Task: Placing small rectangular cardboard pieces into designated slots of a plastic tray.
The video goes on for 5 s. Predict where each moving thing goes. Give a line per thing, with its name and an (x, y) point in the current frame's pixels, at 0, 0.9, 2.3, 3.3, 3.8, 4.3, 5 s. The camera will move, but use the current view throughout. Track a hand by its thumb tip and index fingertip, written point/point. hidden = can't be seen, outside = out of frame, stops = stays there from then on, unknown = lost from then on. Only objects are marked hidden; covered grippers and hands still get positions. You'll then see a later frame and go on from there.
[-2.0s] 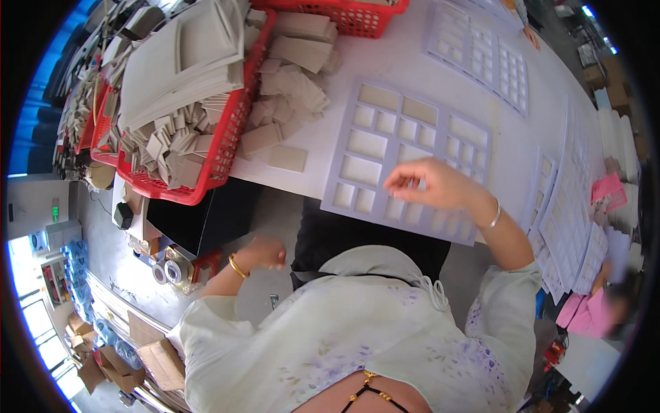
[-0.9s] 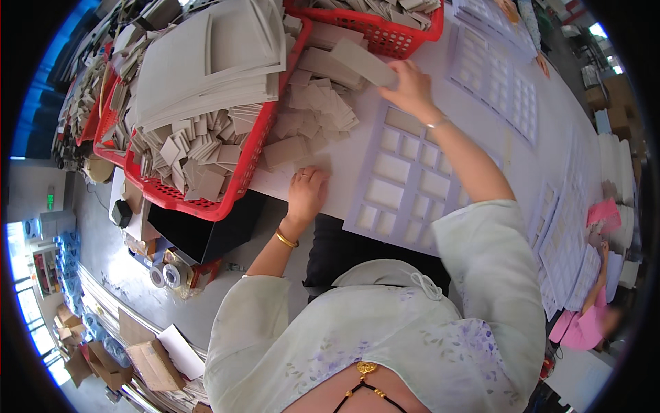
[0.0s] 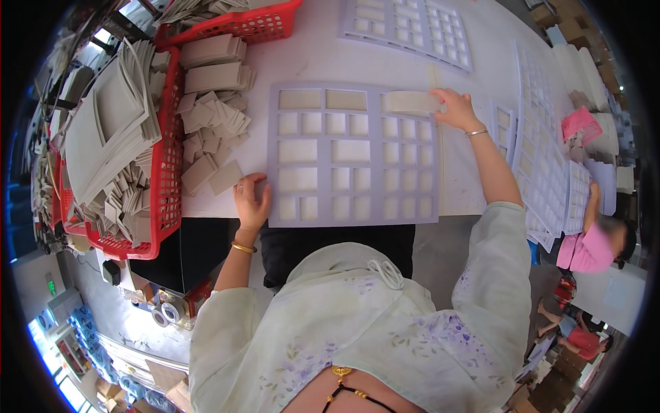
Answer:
small grey cardboard rectangle: hidden hidden hidden (125, 220) (127, 220) (116, 236) (287, 122)
small grey cardboard rectangle: hidden hidden hidden hidden (130, 201) (326, 106) (315, 121)
left hand: (267, 186)/(262, 177) (268, 186)/(263, 178) (154, 205)/(145, 205) (137, 215)/(122, 212) (133, 214)/(120, 214) (114, 239)/(108, 245) (281, 113)/(282, 107)
right hand: (438, 115)/(431, 96) (428, 118)/(421, 99) (308, 90)/(300, 87) (159, 192)/(158, 184) (140, 195)/(141, 187) (332, 106)/(331, 89) (320, 115)/(317, 109)

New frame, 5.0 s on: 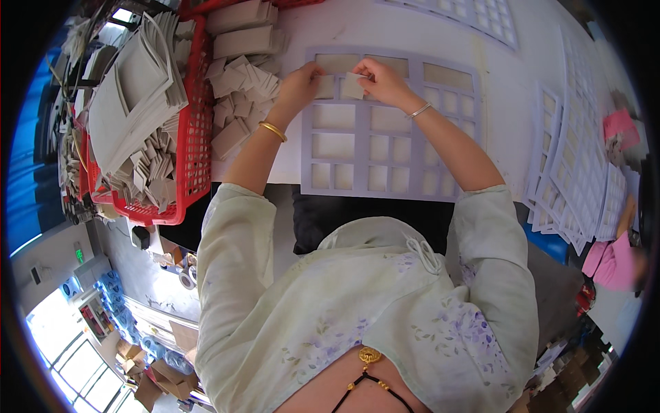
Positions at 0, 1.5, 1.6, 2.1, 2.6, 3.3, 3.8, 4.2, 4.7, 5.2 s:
small grey cardboard rectangle: hidden hidden hidden (148, 179) (134, 189) (342, 116) (369, 89) (369, 89) (371, 90) (375, 89)
small grey cardboard rectangle: hidden hidden hidden hidden hidden (366, 90) (398, 92) stops
left hand: (318, 78)/(319, 71) (150, 173)/(141, 166) (142, 186)/(129, 178) (157, 181)/(143, 172) (148, 188)/(131, 178) (334, 105)/(332, 94) (365, 81)/(366, 79) (361, 79)/(359, 76) (358, 102)/(369, 100) (264, 137)/(263, 126)
right hand: (359, 81)/(355, 75) (367, 98)/(361, 99) (365, 96)/(361, 98) (357, 92)/(359, 92) (352, 98)/(355, 93) (371, 92)/(371, 86) (403, 87)/(398, 79) (399, 92)/(397, 82) (402, 104)/(397, 102) (409, 103)/(397, 96)

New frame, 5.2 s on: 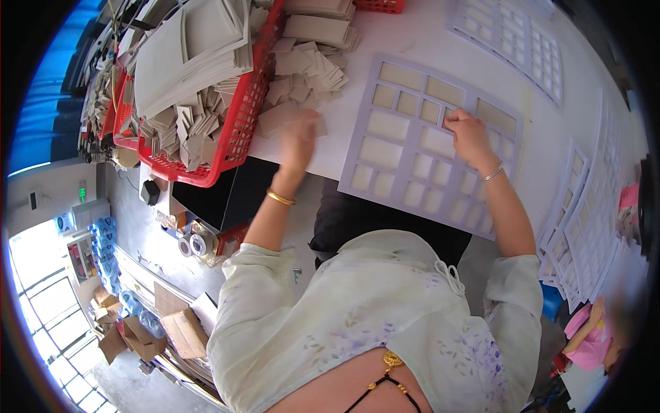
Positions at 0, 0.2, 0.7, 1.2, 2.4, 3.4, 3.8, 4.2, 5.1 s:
medium grey cardboard card: (312, 127) (312, 127) (308, 132) (407, 114) (386, 124) stops
medium grey cardboard card: (277, 117) (282, 115) (284, 116) (373, 150) (382, 152) stops
small grey cardboard tile: hidden hidden hidden hidden hidden hidden hidden (301, 89) (351, 175)
small grey cardboard tile: hidden hidden hidden hidden hidden hidden hidden (309, 52) (387, 120)
left hand: (315, 126)/(317, 115) (279, 129)/(268, 106) (282, 131)/(274, 108) (358, 159)/(367, 138) (362, 154)/(371, 137) (325, 89)/(326, 80) (307, 68)/(303, 57) (292, 88)/(290, 85) (342, 166)/(343, 164)
right hand: (456, 132)/(446, 122) (402, 115)/(396, 99) (327, 137)/(324, 118) (420, 115)/(423, 109) (405, 124)/(398, 116) (396, 116)/(390, 113) (322, 74)/(320, 61) (323, 66)/(323, 59) (397, 116)/(396, 111)

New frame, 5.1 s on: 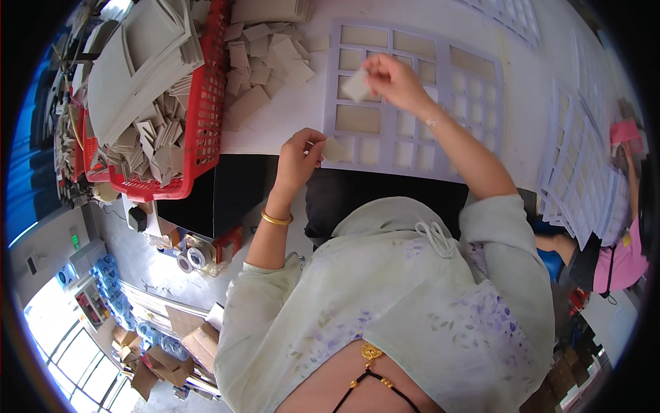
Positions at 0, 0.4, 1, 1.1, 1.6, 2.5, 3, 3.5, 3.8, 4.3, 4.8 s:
lavender plastic slotted tray: (415, 97) (415, 97) (415, 97) (415, 97) (417, 98) (455, 59) (580, 149) (584, 174) stops
long grey cardboard strip: (472, 62) (472, 62) (472, 62) (472, 62) (472, 62) outside (616, 133) (604, 165) (604, 165) hidden hidden
small grey cardboard rectangle: (351, 59) (351, 59) (351, 59) (351, 59) (351, 59) (367, 41) (543, 94) (573, 136) hidden hidden hidden
small grey cardboard rectangle: (377, 61) (377, 61) (377, 61) (377, 61) (377, 61) (392, 35) (559, 105) (581, 147) hidden hidden hidden
small grey cardboard rectangle: (403, 63) (403, 63) (403, 63) (403, 63) (403, 63) (417, 29) (575, 115) (587, 159) hidden hidden hidden
small grey cardboard rectangle: (427, 71) (427, 71) (427, 71) (427, 71) (427, 71) (442, 25) (588, 126) (592, 169) hidden hidden hidden
medium grey cardboard card: (356, 90) (356, 90) (356, 90) (356, 90) (356, 90) (383, 67) (547, 118) (570, 155) (570, 155) hidden hidden
medium grey cardboard card: (358, 119) (358, 119) (358, 119) (358, 119) (358, 119) (394, 97) (541, 139) (565, 176) (565, 176) hidden hidden
small grey cardboard tile: (332, 150) (342, 149) (343, 148) (342, 149) (341, 148) (386, 130) (523, 157) (554, 194) hidden hidden hidden
small grey cardboard tile: (358, 85) (368, 151) (366, 151) (366, 151) (366, 151) (408, 128) (538, 167) (561, 202) hidden hidden hidden
stack of lavender slotted trays: (505, 13) (505, 13) (505, 13) (505, 13) (505, 13) (505, 13) (505, 13) (505, 13) (505, 13) outside (482, 4)
left hand: (320, 142)/(321, 139) (339, 135)/(339, 132) (338, 162)/(346, 154) (338, 165)/(347, 157) (334, 154)/(327, 130) (331, 71)/(335, 45) (323, 64)/(321, 43) (351, 80)/(360, 60) (379, 54)/(381, 32) (393, 9)/outside (368, 19)/(360, 12)
right hand: (368, 78)/(366, 73) (372, 146)/(370, 138) (374, 159)/(371, 154) (375, 164)/(374, 161) (484, 148)/(493, 137) (560, 139)/(549, 121) (605, 238)/(605, 226) (596, 195)/(602, 207) (539, 97)/(550, 91) (516, 58)/(532, 61) (513, 93)/(522, 98)

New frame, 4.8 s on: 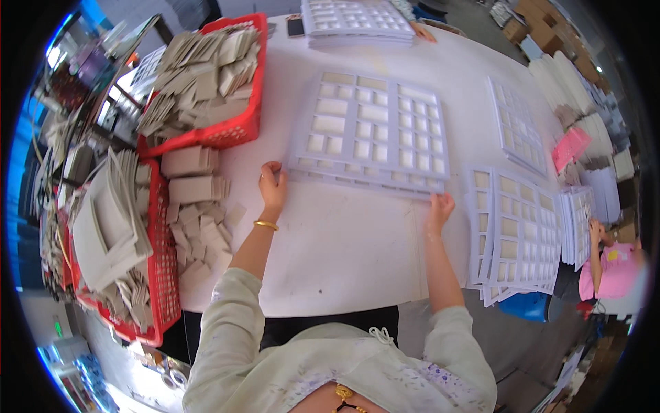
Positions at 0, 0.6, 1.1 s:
stack of lavender slotted trays: (373, 129) (340, 245) (324, 243)
left hand: (283, 172)/(276, 166) (261, 299)/(250, 294) (249, 279)/(241, 271)
right hand: (433, 194)/(445, 192) (431, 289)/(437, 280) (371, 239)/(381, 230)

